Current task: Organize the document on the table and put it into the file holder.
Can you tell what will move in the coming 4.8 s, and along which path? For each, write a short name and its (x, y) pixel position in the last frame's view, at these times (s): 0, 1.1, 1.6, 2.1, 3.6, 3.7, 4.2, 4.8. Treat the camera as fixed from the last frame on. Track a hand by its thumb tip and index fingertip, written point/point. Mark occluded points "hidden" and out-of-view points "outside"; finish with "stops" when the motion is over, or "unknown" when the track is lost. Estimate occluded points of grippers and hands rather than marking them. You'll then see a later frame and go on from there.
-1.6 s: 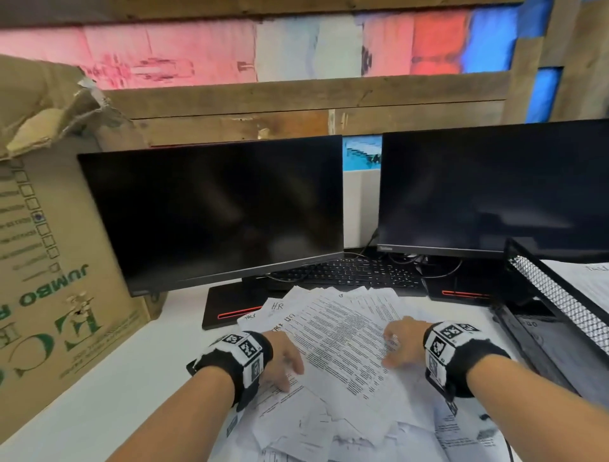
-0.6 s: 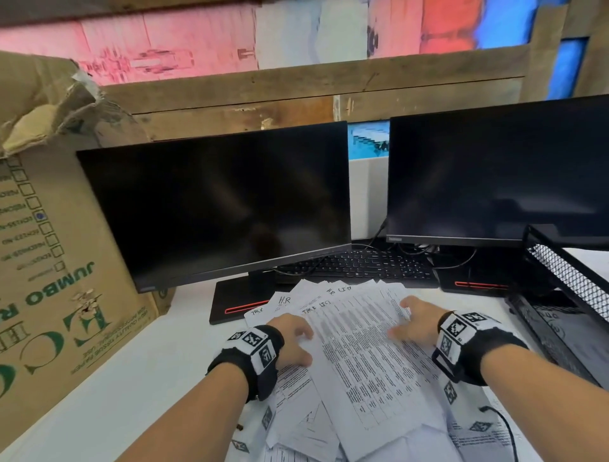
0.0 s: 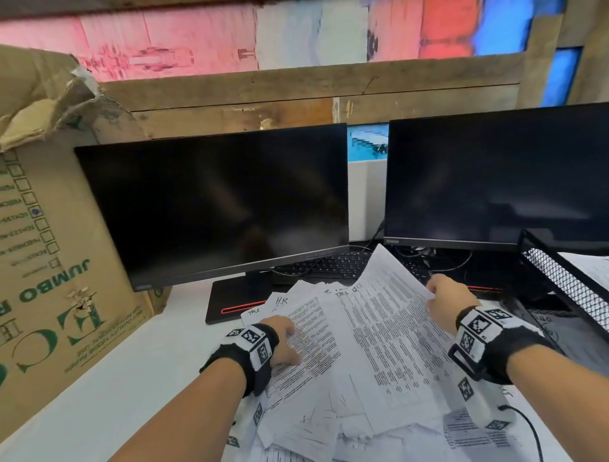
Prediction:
task list sheet: (400, 341) (375, 284) (390, 267) (408, 308) (370, 290) (373, 295) (380, 279) (434, 268)
HR table sheet: (309, 348) (283, 281) hidden hidden hidden hidden hidden hidden
task list sheet: hidden hidden hidden (316, 350) (282, 241) (287, 241) hidden hidden
left hand: (303, 358)/(293, 328) (263, 272)/(263, 273) (304, 300)/(308, 306) (323, 332)/(305, 337) (298, 267)/(302, 256) (303, 272)/(308, 261) (335, 273)/(333, 256) (385, 263)/(376, 250)
right hand: (435, 303)/(427, 295) (430, 259)/(424, 261) (442, 257)/(445, 249) (448, 286)/(444, 276) (421, 273)/(413, 262) (420, 279)/(411, 269) (428, 281)/(421, 270) (490, 261)/(492, 263)

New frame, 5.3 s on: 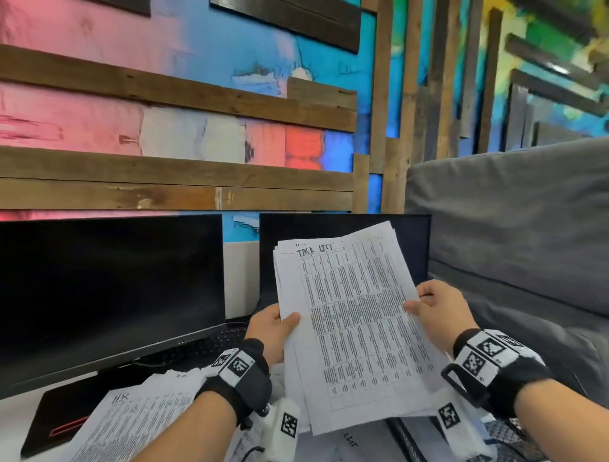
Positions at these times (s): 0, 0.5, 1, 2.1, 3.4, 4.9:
task list sheet: (357, 322) (391, 316) (451, 336) (465, 355) (471, 396) (471, 396)
HR table sheet: hidden (320, 335) (345, 320) (338, 308) (350, 309) (348, 329)
left hand: (295, 313)/(299, 309) (320, 310)/(324, 304) (307, 300)/(309, 296) (301, 290)/(300, 283) (287, 267)/(290, 285) (299, 287)/(301, 282)
right hand: (405, 303)/(410, 301) (440, 291)/(441, 295) (499, 304)/(492, 301) (492, 337)/(462, 319) (407, 293)/(405, 286) (395, 280)/(390, 276)

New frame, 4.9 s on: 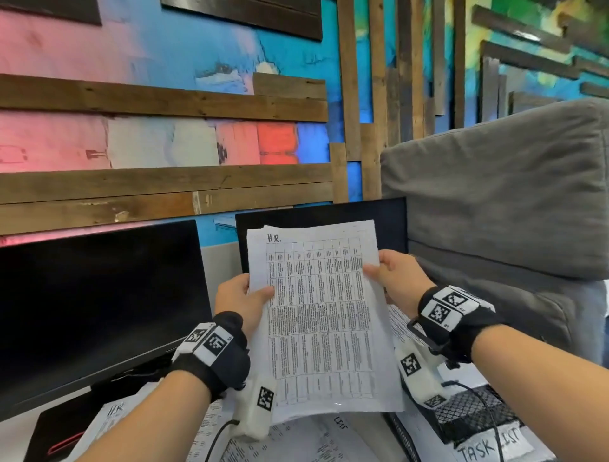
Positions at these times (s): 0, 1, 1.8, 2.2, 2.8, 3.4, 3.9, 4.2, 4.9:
HR table sheet: (321, 319) (309, 375) (329, 421) (336, 420) (395, 403) hidden hidden hidden hidden
task list sheet: hidden (395, 272) (439, 270) (434, 272) (446, 305) (432, 357) (396, 309) stops
HR table sheet: (109, 424) (109, 424) (109, 424) (109, 424) (109, 424) (109, 424) (109, 424) (109, 424) outside
left hand: (270, 284)/(271, 279) (260, 331)/(265, 334) (270, 366)/(267, 363) (279, 367)/(279, 369) (367, 381)/(370, 372) (341, 350)/(351, 342) (286, 341)/(297, 338) (176, 405)/(183, 411) outside/(73, 457)
right hand: (363, 266)/(358, 263) (436, 256)/(412, 245) (501, 278)/(484, 249) (490, 278)/(471, 250) (510, 289)/(477, 272) (443, 314)/(430, 306) (357, 299)/(354, 306) (264, 341)/(261, 348) (222, 409)/(237, 403)

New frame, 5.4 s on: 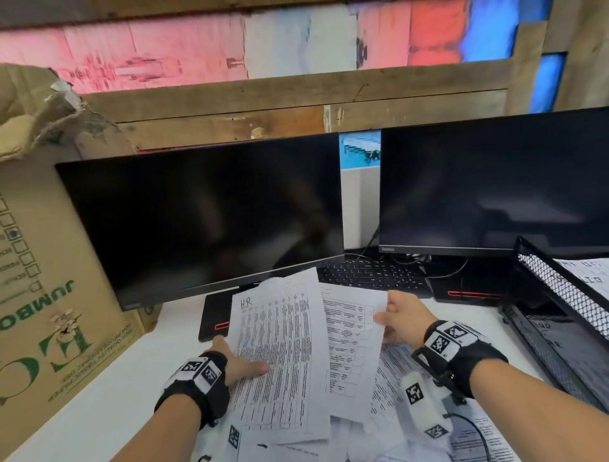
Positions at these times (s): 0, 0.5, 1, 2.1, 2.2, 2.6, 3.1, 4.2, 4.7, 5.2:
HR table sheet: (278, 360) (281, 327) (315, 311) (283, 342) (280, 346) (269, 347) (329, 296) (374, 292) (399, 292) (420, 288)
task list sheet: (352, 348) (354, 286) (360, 220) (281, 255) (275, 256) (266, 252) (335, 204) hidden hidden hidden
HR letter sheet: hidden hidden hidden (354, 321) (351, 322) (363, 327) (433, 220) hidden hidden (465, 175)
left hand: (273, 370)/(226, 346) (231, 321)/(227, 328) (260, 316)/(269, 305) (223, 322)/(224, 317) (218, 326)/(219, 320) (207, 321)/(211, 323) (278, 291)/(285, 288) (314, 272)/(323, 272) (346, 270)/(350, 280) (373, 244)/(376, 260)
right hand: (376, 318)/(370, 309) (403, 287)/(400, 285) (410, 278)/(408, 260) (340, 333)/(362, 319) (339, 330)/(358, 325) (397, 276)/(396, 280) (468, 247)/(466, 252) (442, 249)/(427, 248) (501, 279)/(484, 272) (537, 271)/(511, 240)

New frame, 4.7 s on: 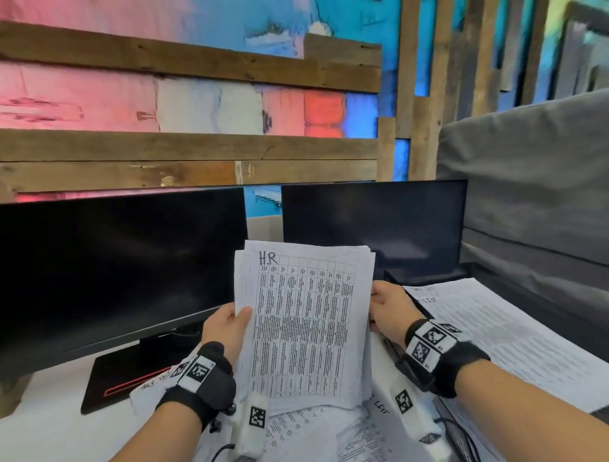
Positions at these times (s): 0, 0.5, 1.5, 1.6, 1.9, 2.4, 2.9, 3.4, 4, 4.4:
HR table sheet: (304, 326) (326, 318) (471, 315) (464, 320) (488, 299) (491, 300) (499, 312) (496, 330) (513, 310) (467, 322)
task list sheet: hidden hidden hidden hidden hidden hidden hidden (404, 270) (398, 309) (430, 295)
HR letter sheet: hidden (334, 227) (368, 375) (358, 379) (367, 371) (436, 418) (477, 442) hidden hidden hidden
left hand: (248, 309)/(252, 318) (270, 284)/(273, 297) (318, 337)/(316, 335) (313, 339)/(322, 343) (312, 332)/(312, 324) (377, 359)/(373, 354) (437, 372)/(436, 358) (408, 288)/(420, 303) (370, 278)/(375, 290) (385, 277)/(387, 273)
right hand: (366, 304)/(354, 300) (384, 296)/(368, 274) (545, 301)/(531, 296) (540, 303)/(524, 299) (565, 291)/(547, 290) (559, 287)/(550, 286) (579, 307)/(567, 296) (539, 290)/(532, 287) (573, 286)/(567, 287) (509, 280)/(503, 278)

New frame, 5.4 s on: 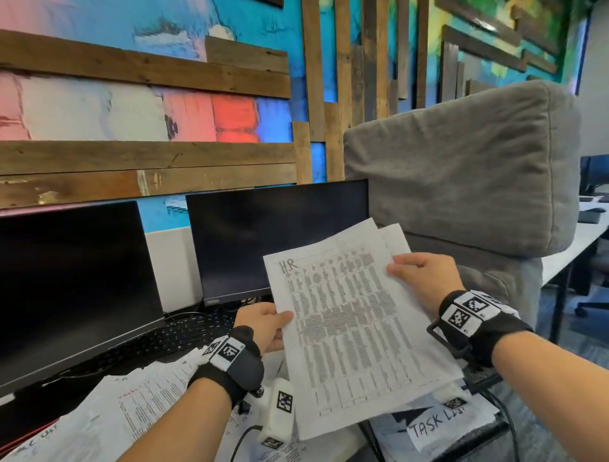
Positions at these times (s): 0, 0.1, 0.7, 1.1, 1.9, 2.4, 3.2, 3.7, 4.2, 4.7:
HR table sheet: (350, 324) (323, 328) (267, 390) (305, 415) (355, 396) (352, 382) (352, 382) hidden hidden hidden
task list sheet: (398, 246) (395, 269) (388, 280) (381, 284) (387, 292) (359, 260) (390, 328) stops
left hand: (288, 317)/(290, 316) (266, 320)/(266, 320) (205, 362)/(212, 364) (251, 374)/(249, 375) (304, 314)/(309, 318) (311, 281)/(313, 287) (321, 333)/(320, 337) (334, 366)/(330, 367) (328, 343)/(323, 346) (193, 342)/(201, 349)
right hand: (392, 265)/(393, 255) (407, 264)/(402, 251) (422, 284)/(423, 254) (420, 288)/(424, 255) (431, 267)/(419, 240) (402, 249)/(399, 226) (412, 322)/(404, 300) (417, 335)/(407, 313) (413, 330)/(404, 313) (293, 305)/(287, 301)

